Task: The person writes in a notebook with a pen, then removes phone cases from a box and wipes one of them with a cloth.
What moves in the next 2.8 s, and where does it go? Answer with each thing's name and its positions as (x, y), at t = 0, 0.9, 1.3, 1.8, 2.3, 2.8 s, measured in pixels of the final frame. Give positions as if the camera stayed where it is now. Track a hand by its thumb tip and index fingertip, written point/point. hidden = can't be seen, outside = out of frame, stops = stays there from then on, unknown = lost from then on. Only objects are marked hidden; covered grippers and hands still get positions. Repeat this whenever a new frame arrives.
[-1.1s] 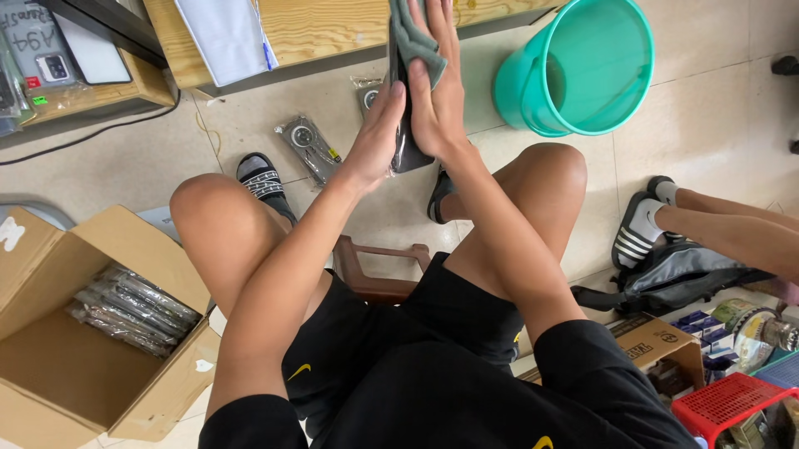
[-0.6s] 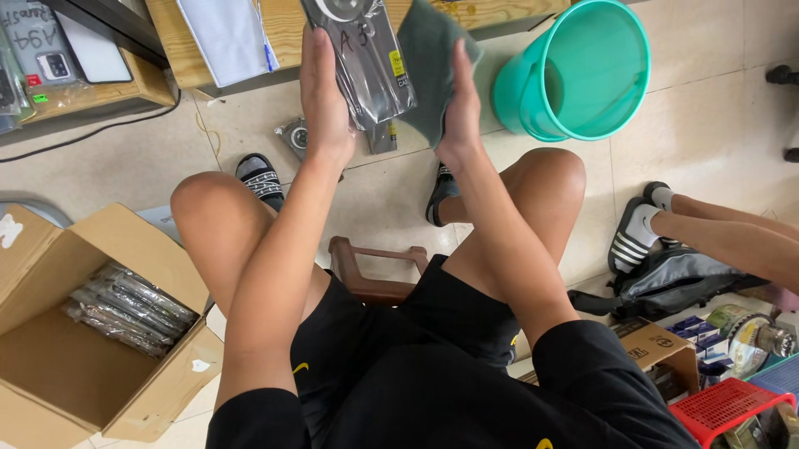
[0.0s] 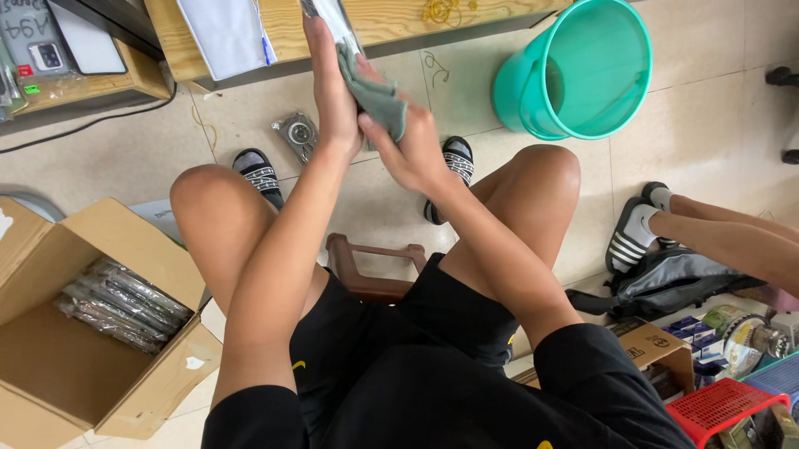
black phone case in clear plastic wrap: (342, 50) (390, 73) (366, 47) (408, 124) (394, 121) (384, 141)
gray-green cloth: (376, 97) (450, 32) (368, 86) (422, 30) (458, 42) (378, 79)
left hand: (317, 30)/(308, 7) (363, 52)/(390, 34) (309, 31)/(359, 7) (396, 93)/(399, 46) (397, 91)/(397, 81) (400, 93)/(406, 53)
right hand: (362, 116)/(356, 74) (457, 38)/(449, 13) (365, 128)/(352, 67) (426, 57)/outside (489, 37)/(483, 33) (392, 113)/(363, 70)

